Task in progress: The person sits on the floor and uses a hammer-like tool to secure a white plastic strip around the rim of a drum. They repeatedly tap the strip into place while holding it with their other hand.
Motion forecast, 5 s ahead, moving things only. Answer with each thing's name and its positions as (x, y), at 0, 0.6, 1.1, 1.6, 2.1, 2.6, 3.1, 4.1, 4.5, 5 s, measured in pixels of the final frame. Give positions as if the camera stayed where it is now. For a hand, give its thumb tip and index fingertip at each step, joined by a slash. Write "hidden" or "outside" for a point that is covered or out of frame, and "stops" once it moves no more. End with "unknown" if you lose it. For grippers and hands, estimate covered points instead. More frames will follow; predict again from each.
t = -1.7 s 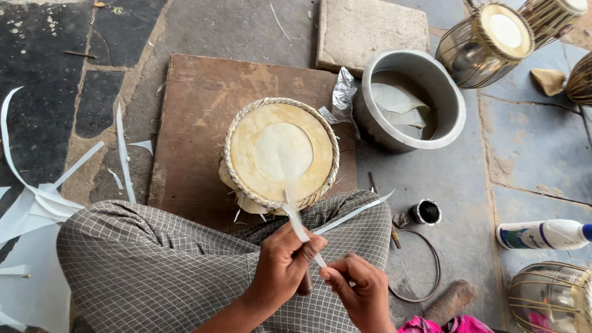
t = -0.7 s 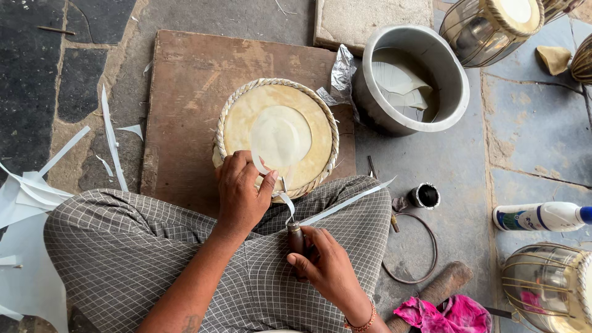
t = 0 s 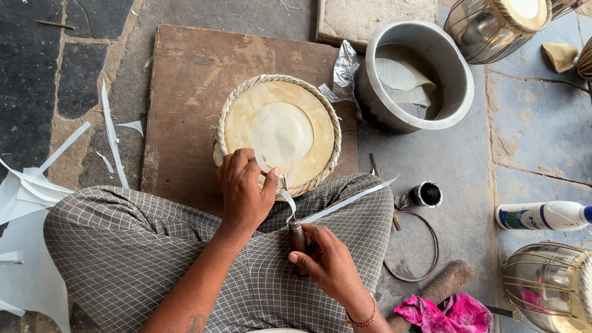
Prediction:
drum with braided rim: (278, 138) (279, 137) (279, 136) (279, 133) (280, 137) (279, 134) (277, 135) (278, 127) (276, 123) (271, 132)
wooden-handled awl: (297, 237) (298, 252) (313, 308) (313, 308) (313, 308) (313, 308) (319, 254) (332, 153) (316, 149) (287, 191)
long white plastic strip: (288, 200) (276, 177) (289, 203) (345, 229) (302, 229) (341, 171) (347, 104) (308, 70) (304, 70) (269, 106)
left hand: (278, 171)/(267, 172) (290, 182)/(280, 175) (282, 192)/(285, 184) (282, 190)/(284, 181) (282, 199)/(285, 193) (288, 182)/(283, 173) (308, 105)/(294, 106) (320, 117)/(300, 97) (316, 112)/(295, 97) (287, 146)/(281, 143)
right hand: (289, 257)/(301, 229) (289, 225)/(275, 210) (309, 246)/(311, 240) (571, 286)/(532, 276) (298, 210)/(296, 223) (384, 183)/(365, 182) (331, 298)/(318, 280) (329, 177)/(342, 148) (319, 163)/(323, 142) (282, 211)/(290, 196)

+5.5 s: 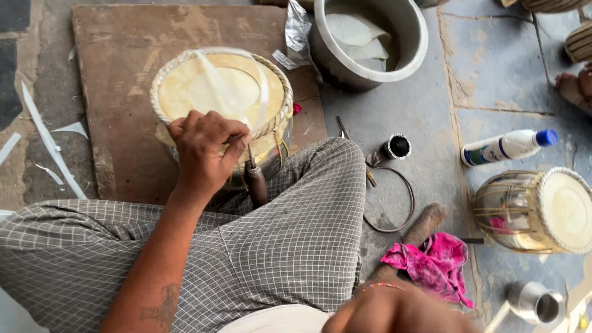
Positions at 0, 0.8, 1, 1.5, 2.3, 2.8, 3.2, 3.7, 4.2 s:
drum with braided rim: (225, 113) (225, 112) (228, 113) (227, 108) (225, 114) (224, 116) (219, 111) (213, 108) (226, 114)
wooden-handled awl: (254, 180) (254, 180) (254, 180) (254, 180) (254, 180) (254, 180) (251, 165) (289, 255) (304, 272)
long white plastic strip: (227, 95) (324, 183) (334, 116) (222, 139) (214, 131) (212, 132) (201, 95) (205, 74) (254, 133)
left hand: (251, 135)/(245, 133) (246, 134)/(239, 132) (249, 128)/(240, 125) (271, 148)/(267, 137) (252, 134)/(245, 131) (258, 135)/(251, 136) (245, 113)/(236, 105) (234, 110)/(230, 102) (254, 140)/(255, 133)
right hand: (525, 314)/(464, 318) (462, 229)/(443, 230) (358, 151)/(352, 155) (275, 151)/(279, 133) (286, 144)/(289, 126) (282, 164)/(283, 158) (249, 175)/(256, 151) (298, 261)/(288, 251) (258, 170)/(271, 169)

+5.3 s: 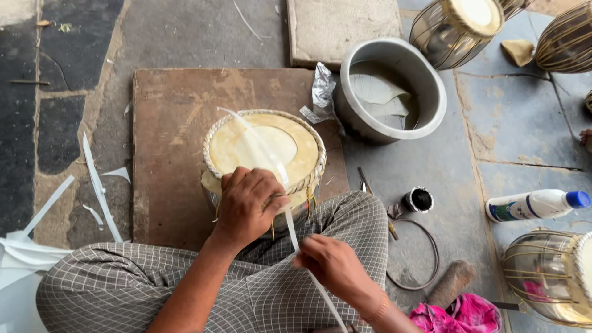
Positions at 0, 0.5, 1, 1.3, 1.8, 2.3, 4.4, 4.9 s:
wooden-handled awl: (328, 330) outside (316, 218) (319, 221) (335, 225) (319, 226) (296, 261) (296, 261)
long white plastic strip: (293, 233) (310, 230) (291, 210) (291, 210) (291, 210) (291, 210) (284, 223) (367, 207)
left hand: (288, 195)/(278, 191) (279, 181)/(269, 169) (276, 175)/(259, 160) (285, 180)/(263, 159) (304, 194)/(279, 171) (296, 186)/(267, 169) (277, 200)/(284, 195) (278, 181)/(272, 181)
right hand: (300, 265)/(306, 255) outside/(324, 320) (316, 235)/(318, 202) (320, 239)/(320, 207) (340, 244)/(332, 212) (319, 239)/(320, 208) (305, 216)/(289, 223) (393, 240)/(380, 244)

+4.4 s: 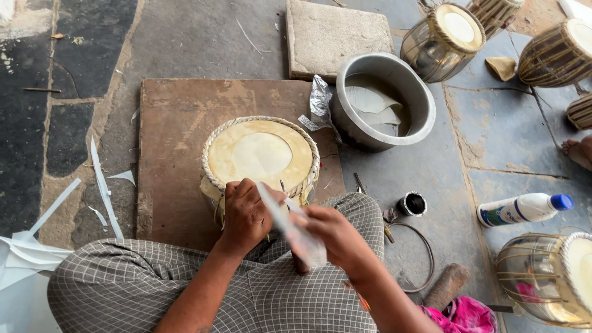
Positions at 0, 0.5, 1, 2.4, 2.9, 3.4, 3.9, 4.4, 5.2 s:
drum with braided rim: (260, 168) (262, 169) (259, 167) (256, 168) (265, 168) (277, 163) (277, 163) (264, 148) (262, 145)
wooden-handled awl: (301, 259) (301, 259) (301, 259) (296, 246) (316, 261) (319, 305) outside hidden hidden
long white plastic strip: (285, 220) (363, 200) (264, 187) (248, 182) (291, 226) (295, 248) (294, 248) (293, 229) (284, 211)
left hand: (278, 200)/(284, 195) (279, 181)/(273, 181) (284, 189)/(284, 184) (280, 191)/(271, 191) (296, 211)/(289, 204) (295, 217)/(295, 206) (288, 215)/(296, 210) (283, 186)/(276, 181) (281, 191)/(280, 177)
right hand: (304, 215)/(289, 222) (388, 234)/(376, 237) (297, 203)/(299, 198) (292, 258)/(297, 230) (307, 270)/(309, 242) (318, 304)/(316, 283) (299, 229)/(302, 227) (325, 266)/(326, 251) (285, 198)/(289, 200)

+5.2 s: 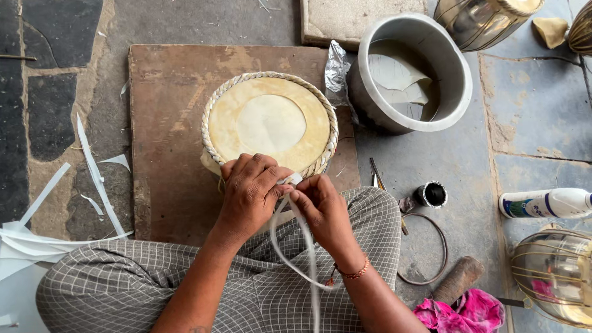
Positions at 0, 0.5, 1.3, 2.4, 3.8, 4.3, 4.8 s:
drum with braided rim: (269, 134) (269, 133) (266, 133) (283, 157) (279, 163) stops
wooden-handled awl: hidden hidden hidden outside (316, 191) (296, 161) (292, 163)
long white plastic strip: (293, 213) (306, 222) (286, 218) (310, 257) stops
left hand: (291, 188)/(290, 173) (290, 189)/(289, 175) (287, 181)/(288, 178) (297, 224)/(290, 215) (271, 204)/(275, 186) (267, 190)/(268, 175) (273, 188)/(270, 173)
right hand: (294, 193)/(299, 195) (300, 201)/(302, 209) (296, 201)/(298, 200) outside/(334, 327) (302, 181)/(331, 166) (279, 148)/(292, 125) (292, 148)/(293, 131)

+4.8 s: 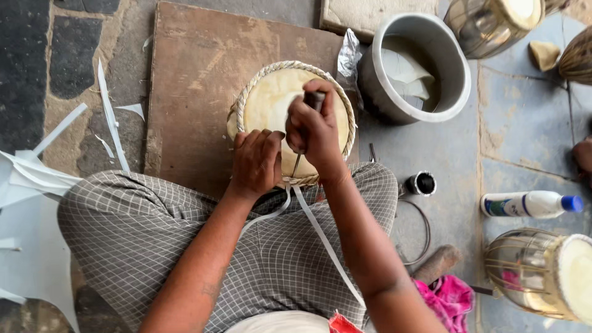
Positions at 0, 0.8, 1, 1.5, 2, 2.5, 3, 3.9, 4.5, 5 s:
long white plastic strip: (309, 215) (279, 204) (271, 207) (285, 234) (288, 228) (275, 227) (281, 234) (284, 240) (264, 202) (260, 204)
left hand: (284, 146)/(284, 131) (278, 216)/(274, 213) (269, 216)/(270, 212) (250, 207)/(258, 205) (281, 239)/(284, 227) (267, 230)/(273, 234) (254, 233)/(254, 237) (244, 207)/(250, 208) (261, 185)/(258, 189) (257, 193)/(251, 193)
right hand: (307, 108)/(310, 94) outside (283, 247)/(289, 225) (319, 235)/(314, 237) (288, 240)/(287, 230) (293, 201)/(285, 206) (287, 207)/(287, 211) (274, 215)/(282, 225) (248, 227)/(260, 237) (241, 234)/(253, 242)

